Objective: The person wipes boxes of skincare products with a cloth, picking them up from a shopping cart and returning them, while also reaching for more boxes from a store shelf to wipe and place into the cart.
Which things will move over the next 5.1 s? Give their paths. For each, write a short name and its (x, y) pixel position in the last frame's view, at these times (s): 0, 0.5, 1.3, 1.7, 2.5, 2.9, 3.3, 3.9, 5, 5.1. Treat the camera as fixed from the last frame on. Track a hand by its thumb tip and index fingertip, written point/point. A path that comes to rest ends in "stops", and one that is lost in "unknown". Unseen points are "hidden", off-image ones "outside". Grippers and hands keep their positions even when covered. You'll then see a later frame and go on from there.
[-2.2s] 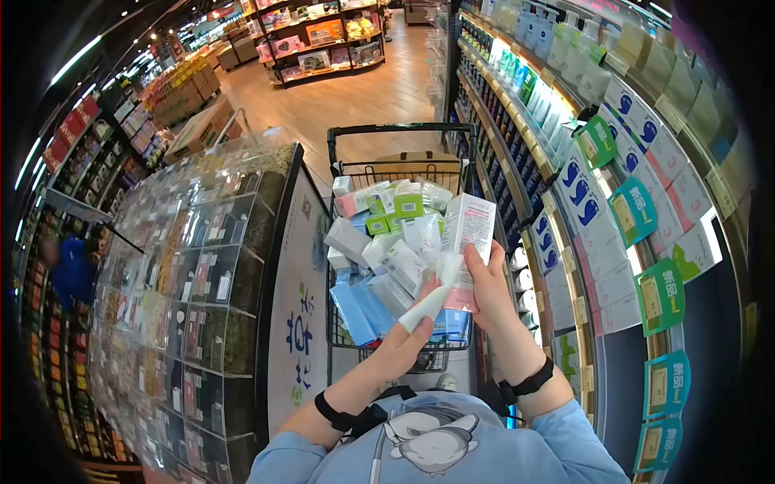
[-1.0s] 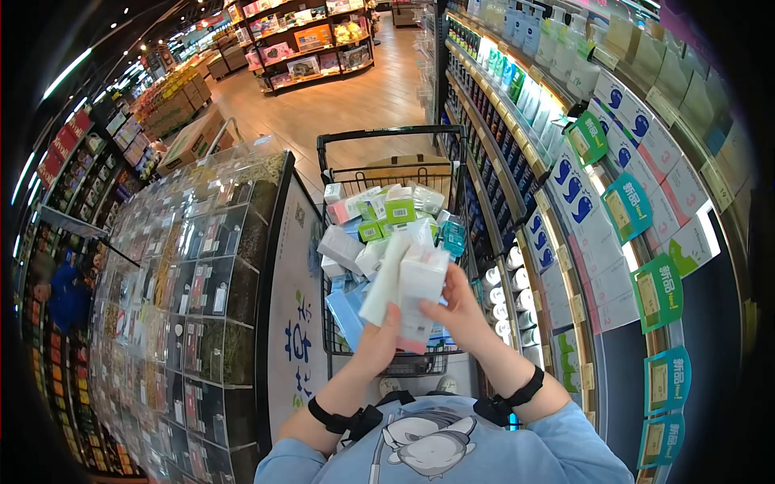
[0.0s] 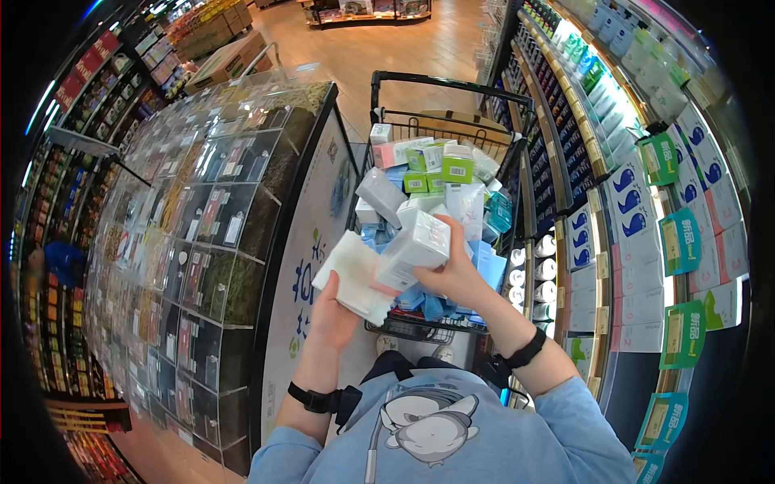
white wiping cloth: (355, 277) (345, 243) (353, 217) (399, 243) (571, 317) (543, 324) (583, 306) (534, 317) (538, 329) (542, 334)
white and pink skincare box: (409, 252) (388, 213) (398, 220) stops
left hand: (333, 271)/(357, 261) (340, 248)/(353, 246) (326, 207)/(351, 201) (376, 232)/(396, 224) (547, 340)/(570, 307) (518, 319)/(525, 305) (516, 348)/(522, 324) (524, 302)/(528, 300) (523, 326)/(537, 274) (529, 337)/(539, 289)
right hand: (416, 270)/(434, 221) (384, 225)/(409, 201) (421, 244)/(435, 214) (477, 276)/(488, 254) (547, 365)/(572, 351) (579, 330)/(584, 320) (600, 318)/(600, 311) (596, 289)/(554, 287) (563, 323)/(574, 305) (568, 324)/(581, 304)

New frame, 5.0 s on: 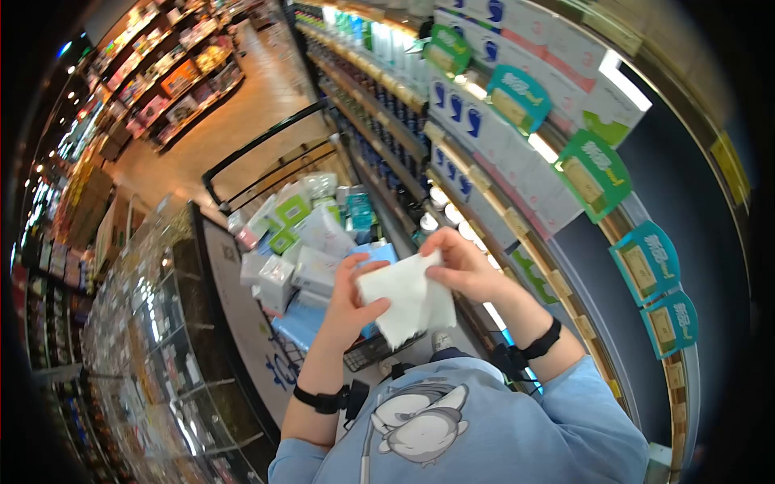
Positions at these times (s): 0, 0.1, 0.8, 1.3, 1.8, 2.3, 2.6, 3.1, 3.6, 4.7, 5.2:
white wiping cloth: (406, 298) (411, 299) (417, 284) (419, 281) (416, 263) (424, 263) (357, 265) (323, 298) (312, 293) (271, 286) (322, 281)
white and pink skincare box: (559, 212) (559, 212) (563, 211) (577, 232) (590, 266) (475, 277) (387, 281) (369, 276) (348, 269) (319, 287) (351, 249)
left hand: (388, 306)/(372, 254) (395, 313)/(388, 262) (405, 288)/(405, 266) (407, 284)/(408, 261) (387, 258)/(404, 247) (438, 308)/(441, 254) (374, 299)/(353, 254) (345, 330)/(332, 291) (323, 319)/(332, 293) (262, 313)/(296, 283) (339, 303)/(325, 276)
right hand: (428, 275)/(424, 253) (430, 272)/(428, 248) (553, 209)/(576, 206) (577, 239)/(584, 234) (578, 271)/(607, 255) (438, 279)/(445, 248) (391, 301)/(387, 265) (354, 300)/(357, 265) (337, 288)/(337, 232) (342, 317)/(332, 250) (345, 253)/(357, 210)

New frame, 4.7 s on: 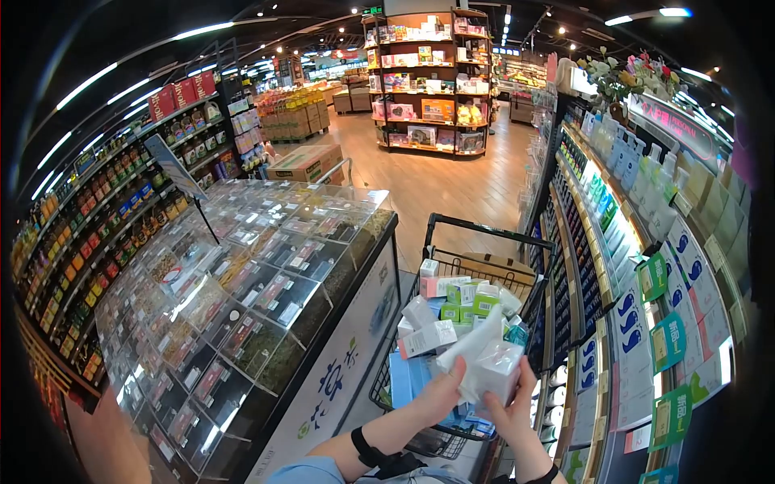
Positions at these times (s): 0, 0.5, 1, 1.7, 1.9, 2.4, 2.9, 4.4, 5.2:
white wiping cloth: (472, 346) (492, 369) (508, 380) (494, 351) (504, 391) (472, 397) (445, 373) (415, 374) (413, 402)
white and pink skincare box: (493, 371) (531, 366) (532, 364) (496, 391) (540, 367) (520, 371) (482, 373) (442, 392) (447, 377)
left hand: (458, 356)/(481, 357) (493, 390)/(493, 368) (502, 410)/(511, 372) (492, 378)/(495, 344) (498, 416)/(514, 381) (457, 368)/(483, 376) (453, 392)/(462, 379) (410, 391)/(415, 381) (419, 397)/(430, 391)
right hand: (489, 399)/(524, 359) (530, 367)/(551, 348) (541, 356)/(547, 344) (498, 384)/(508, 368) (551, 365)/(553, 356) (503, 394)/(539, 357) (495, 383)/(508, 358) (438, 406)/(458, 377) (450, 384)/(462, 366)

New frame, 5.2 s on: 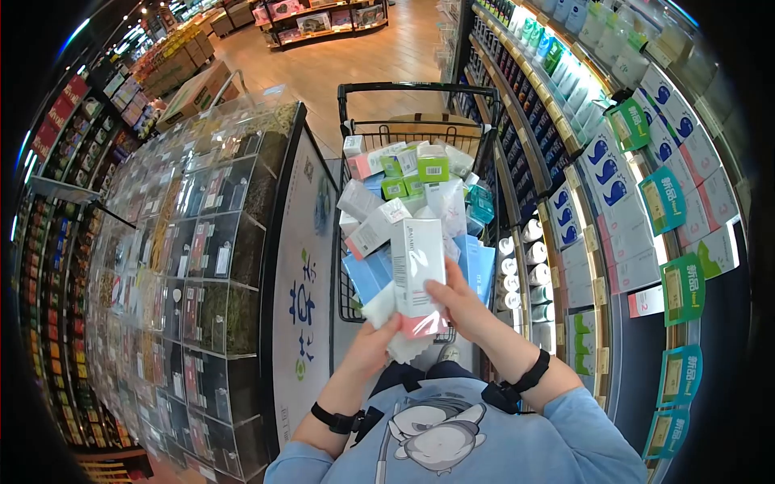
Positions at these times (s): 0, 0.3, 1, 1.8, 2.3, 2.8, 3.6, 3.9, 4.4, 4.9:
white wiping cloth: (390, 319) (386, 266) (436, 263) (424, 261) (416, 275) (499, 261) (515, 275) (582, 292) (531, 262) (471, 247)
white and pink skincare box: (419, 277) (430, 273) (496, 194) (483, 160) (487, 165) stops
white and pink skincare box: (645, 302) (645, 302) (645, 302) (645, 302) (645, 302) (645, 302) (634, 331) (571, 311) (521, 303) (487, 285)
left hand: (395, 313)/(404, 298) (397, 292)/(389, 254) (430, 273)/(435, 245) (414, 263)/(418, 254) (404, 276)/(402, 265) (490, 254)/(485, 241) (505, 268)/(501, 254) (570, 324)/(587, 280) (523, 292)/(533, 253) (460, 293)/(476, 247)
right hand: (427, 286)/(432, 255) (439, 278)/(455, 246) (504, 182)/(507, 188) (482, 175)/(496, 158) (501, 159)/(512, 165) (607, 297)/(615, 292) (623, 346)/(647, 334) (562, 332)/(595, 301) (522, 325)/(544, 287) (488, 316)/(502, 267)

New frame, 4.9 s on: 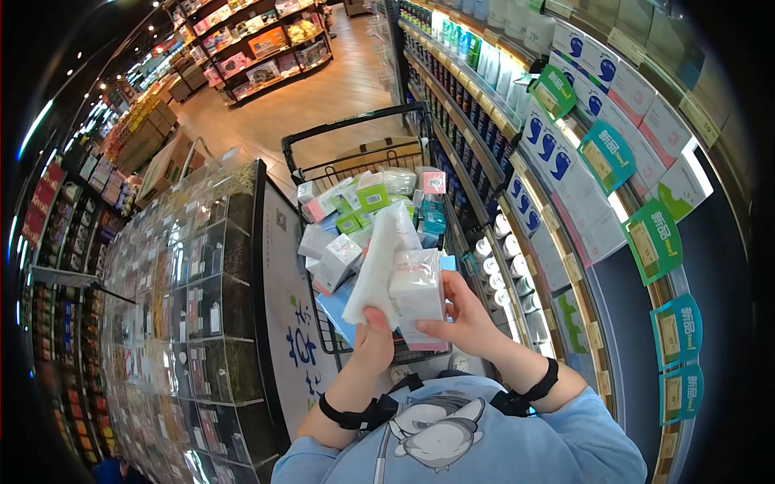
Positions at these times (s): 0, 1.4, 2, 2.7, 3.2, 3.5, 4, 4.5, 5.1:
white wiping cloth: (375, 269) (369, 306) (329, 281) (420, 341) (336, 282) (376, 305) (370, 308) (356, 325) (353, 299)
white and pink skincare box: (418, 296) (422, 268) (374, 295) (407, 313) (399, 292) (424, 283) (421, 288) (403, 302) (394, 317)
left hand: (365, 311)/(390, 266) (345, 297)/(381, 277) (328, 319)/(343, 285) (354, 322)/(385, 307) (335, 319)/(340, 290) (379, 328)/(385, 303) (385, 339)/(385, 312) (352, 318)/(378, 315) (327, 330)/(361, 315)
right hand: (421, 326)/(428, 277) (417, 304)/(422, 263) (386, 327)/(390, 273) (424, 298)/(414, 250) (403, 318)/(403, 265) (418, 316)/(424, 254) (424, 300)/(428, 250) (409, 315)/(405, 264) (389, 349)/(379, 298)

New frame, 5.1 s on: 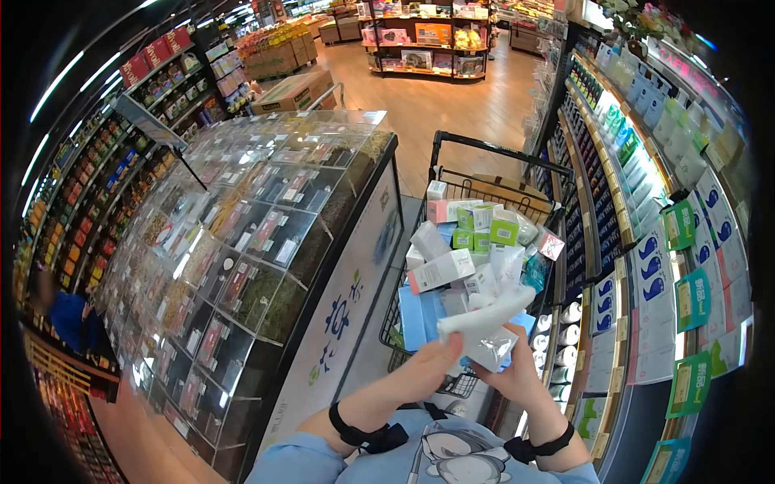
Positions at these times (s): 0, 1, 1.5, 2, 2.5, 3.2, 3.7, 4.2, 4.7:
white wiping cloth: (487, 316) (434, 327) (452, 325) (419, 338) (411, 330) (438, 319) (523, 350) (535, 359) (573, 338)
white and pink skincare box: (489, 346) (489, 354) (492, 329) (559, 255) (528, 211) (528, 220) stops
white and pink skincare box: (650, 370) (650, 370) (650, 370) (650, 370) (650, 370) (650, 370) (650, 370) (646, 393) (585, 380)
left hand: (455, 332)/(478, 332) (401, 311)/(435, 308) (446, 351)/(450, 331) (409, 344)/(415, 343) (398, 337)/(404, 339) (425, 322)/(424, 316) (511, 348)/(511, 334) (528, 355)/(519, 341) (561, 366)/(577, 326)
right hand: (475, 372)/(495, 324) (482, 371)/(504, 326) (490, 341)/(508, 306) (561, 246)/(579, 246) (522, 221)/(546, 206) (537, 294)/(543, 277) (656, 371)/(663, 375) (645, 406)/(652, 407) (578, 401)/(617, 378)

